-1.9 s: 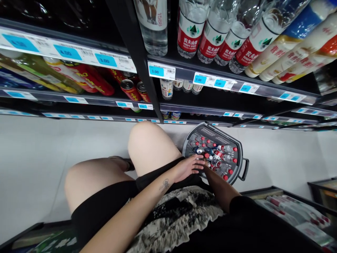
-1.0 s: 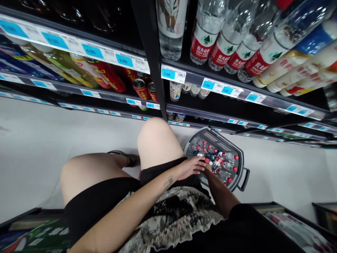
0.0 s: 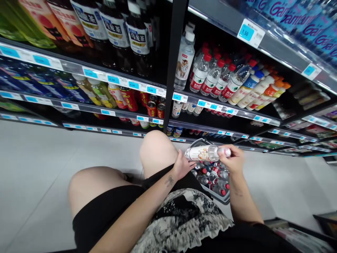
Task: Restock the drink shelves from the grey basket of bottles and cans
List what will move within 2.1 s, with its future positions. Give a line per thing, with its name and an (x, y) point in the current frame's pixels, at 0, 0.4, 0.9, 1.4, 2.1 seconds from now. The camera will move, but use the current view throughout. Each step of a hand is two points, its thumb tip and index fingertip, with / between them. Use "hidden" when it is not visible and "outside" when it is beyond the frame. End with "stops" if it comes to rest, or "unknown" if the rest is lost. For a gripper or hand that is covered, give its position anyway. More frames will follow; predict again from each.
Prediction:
clear water bottle with colorful illustrated white label: (205, 153) (199, 149) (196, 152) (196, 152) (198, 143)
left hand: (182, 150)/(193, 151) (188, 153)/(201, 169) (189, 169)/(200, 175) (192, 171)/(201, 173) (197, 159)/(196, 154)
right hand: (219, 153)/(219, 150) (206, 124)/(207, 127) (197, 126)/(196, 127) (196, 127)/(195, 129) (194, 139)/(197, 137)

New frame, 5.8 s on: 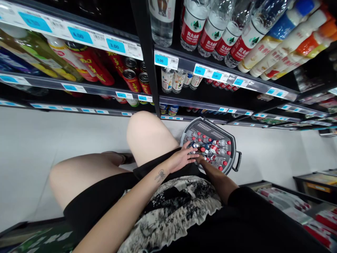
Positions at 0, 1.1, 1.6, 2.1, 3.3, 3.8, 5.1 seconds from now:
clear water bottle with blue butterfly label: hidden hidden hidden (200, 149) (202, 141) (198, 136) (201, 138)
left hand: (193, 147)/(191, 140) (197, 139)/(196, 139) (196, 142)/(196, 140) (193, 145)/(194, 142) (190, 145)/(203, 157) (198, 165)/(202, 154) (200, 169)/(204, 152)

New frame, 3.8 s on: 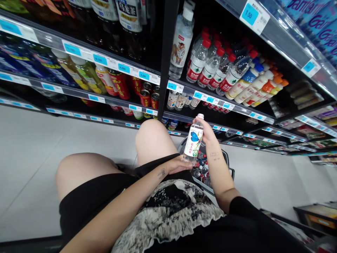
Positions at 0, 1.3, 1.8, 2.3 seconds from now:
clear water bottle with blue butterfly label: (194, 141) (196, 143) (202, 148) (206, 117)
left hand: (192, 167)/(196, 160) (193, 170)/(198, 158) (196, 172)/(197, 158) (192, 156)/(193, 152)
right hand: (196, 117)/(195, 121) (199, 122)/(195, 124) (204, 142)/(206, 139) (202, 118)/(209, 112)

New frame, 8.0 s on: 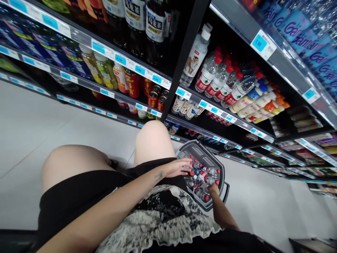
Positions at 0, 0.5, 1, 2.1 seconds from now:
small red-capped water bottle with red and white label: (210, 182) (201, 160) (198, 155) (197, 152)
left hand: (191, 164)/(192, 161) (190, 157)/(191, 159) (181, 146)/(191, 156) (191, 163)/(192, 166)
right hand: (209, 187)/(211, 188) (207, 163)/(210, 163) (209, 156)/(212, 154) (207, 141)/(205, 144)

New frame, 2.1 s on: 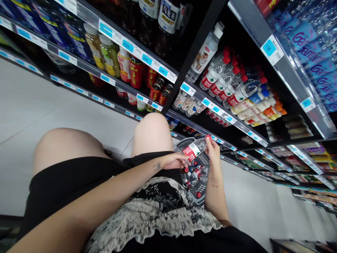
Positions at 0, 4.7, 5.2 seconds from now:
right hand: (207, 137)/(204, 141) (184, 183)/(185, 186) unknown

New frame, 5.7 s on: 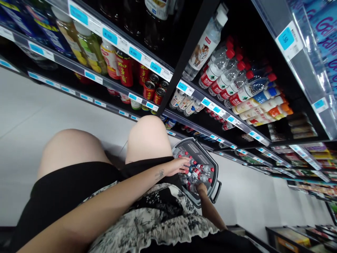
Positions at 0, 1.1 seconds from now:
small red-capped water bottle with red and white label: (195, 187) (204, 163)
left hand: (190, 161)/(191, 161) (196, 175)/(196, 171)
right hand: (196, 183)/(198, 186) (215, 153)/(215, 154)

